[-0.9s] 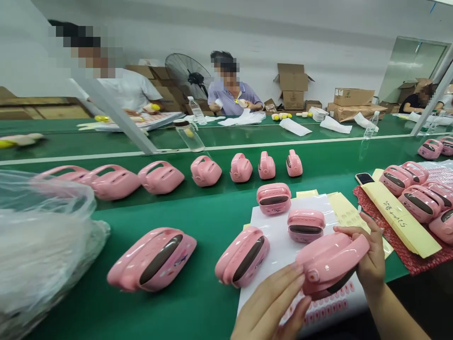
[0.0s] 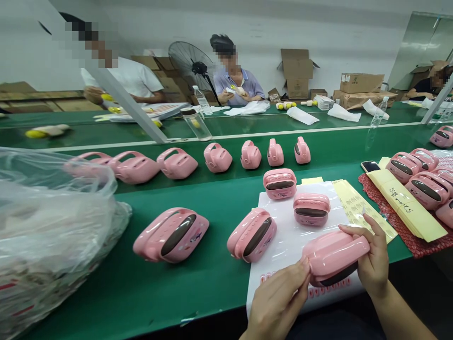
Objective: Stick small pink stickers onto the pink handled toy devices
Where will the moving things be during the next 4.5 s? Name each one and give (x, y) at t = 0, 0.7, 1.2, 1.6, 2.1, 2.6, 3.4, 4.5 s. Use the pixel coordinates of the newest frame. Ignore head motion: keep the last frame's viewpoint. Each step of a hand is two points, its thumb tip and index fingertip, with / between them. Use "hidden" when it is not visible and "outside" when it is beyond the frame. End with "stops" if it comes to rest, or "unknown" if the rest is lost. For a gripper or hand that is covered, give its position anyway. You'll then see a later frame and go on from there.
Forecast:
pink handled toy device: (334, 256) (328, 253) (325, 254) (323, 250) (323, 254) (323, 251) (321, 251) (315, 257)
left hand: (305, 278)/(315, 267) (298, 266)/(306, 260) (301, 265)/(307, 263) (301, 258)/(306, 257) (302, 257)/(310, 258) (306, 268)/(310, 261) (305, 267)/(317, 258) (314, 275)/(305, 250)
right hand: (358, 241)/(364, 216) (350, 236)/(357, 214) (347, 234)/(352, 213) (343, 228)/(346, 213) (341, 229)/(345, 214) (339, 230)/(344, 215) (342, 230)/(346, 216) (333, 234)/(337, 218)

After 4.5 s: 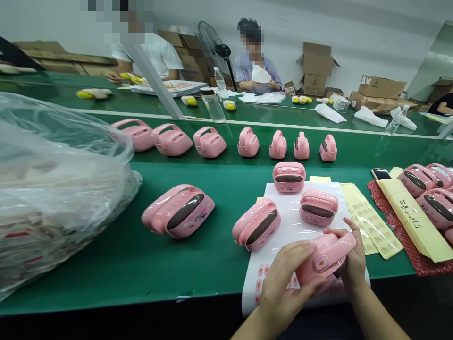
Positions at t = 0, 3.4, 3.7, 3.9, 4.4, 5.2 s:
pink handled toy device: (325, 259) (390, 156) stops
pink handled toy device: (134, 135) hidden (275, 257) (280, 253) (305, 260) (297, 263)
right hand: (339, 238)/(344, 221) (343, 240)/(342, 221) (353, 290)/(345, 275) (351, 291)/(348, 274) (326, 257)/(343, 232) (344, 259)/(354, 233)

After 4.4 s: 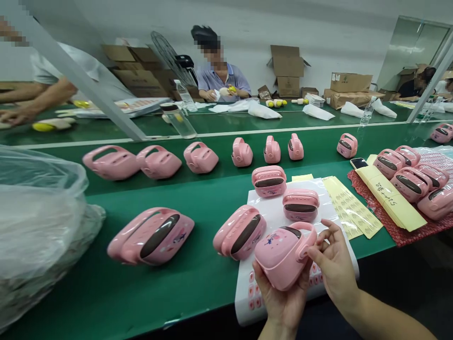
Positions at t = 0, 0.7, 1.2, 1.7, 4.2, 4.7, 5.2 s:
pink handled toy device: (285, 255) (281, 261) (279, 259) (306, 276) hidden hidden (274, 260)
left hand: (253, 263)/(285, 238) (254, 268)/(276, 246) (269, 283)/(262, 240) (308, 301)/(299, 251) unknown
right hand: (305, 248)/(321, 222) (327, 247)/(332, 221) (338, 266)/(337, 245) (314, 277)/(311, 227) (342, 193)/(344, 191) (340, 192)/(342, 189) (339, 191)/(339, 191)

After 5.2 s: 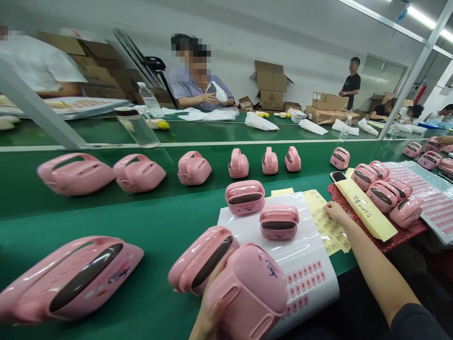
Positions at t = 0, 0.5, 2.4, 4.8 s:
pink handled toy device: (248, 293) (252, 292) (316, 155) (326, 159)
left hand: (223, 281)/(227, 252) (243, 265)/(235, 245) unknown
right hand: (320, 206)/(321, 206) (272, 270)/(281, 273) (318, 152)/(322, 149) (317, 214)/(319, 217)

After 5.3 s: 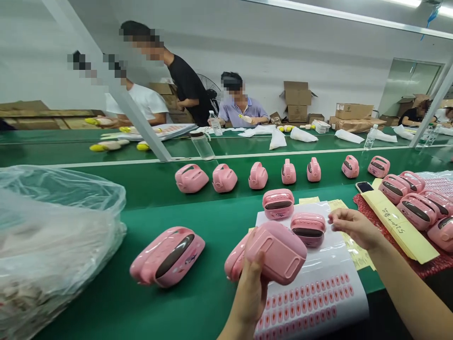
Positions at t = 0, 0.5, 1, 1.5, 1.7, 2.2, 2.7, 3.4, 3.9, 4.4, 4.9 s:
pink handled toy device: (276, 252) (284, 257) (281, 257) (270, 258) (268, 260) (288, 268) (288, 268) (274, 276) (293, 290) (316, 307) (316, 307)
right hand: (331, 221)/(336, 225) (286, 256)/(298, 256) (300, 254)/(299, 257) (345, 315)/(331, 300) (344, 316)/(331, 303) (304, 273)/(320, 244) (307, 264)/(321, 249) (335, 290)/(331, 272) (336, 296)/(338, 269) (323, 301)/(316, 261) (328, 294)/(307, 255)

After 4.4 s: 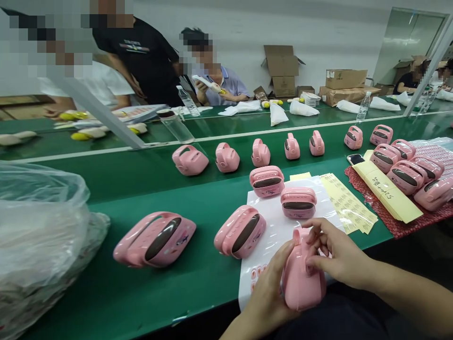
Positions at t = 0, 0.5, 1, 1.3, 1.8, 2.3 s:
left hand: (299, 306)/(289, 248) (299, 303)/(292, 246) (299, 301)/(288, 244) (301, 297)/(288, 243) (303, 296)/(292, 244) (302, 301)/(288, 243)
right hand: (309, 265)/(300, 232) (313, 259)/(291, 227) (311, 258)/(292, 222) (308, 258)/(292, 226) (309, 254)/(297, 233) (309, 257)/(304, 231)

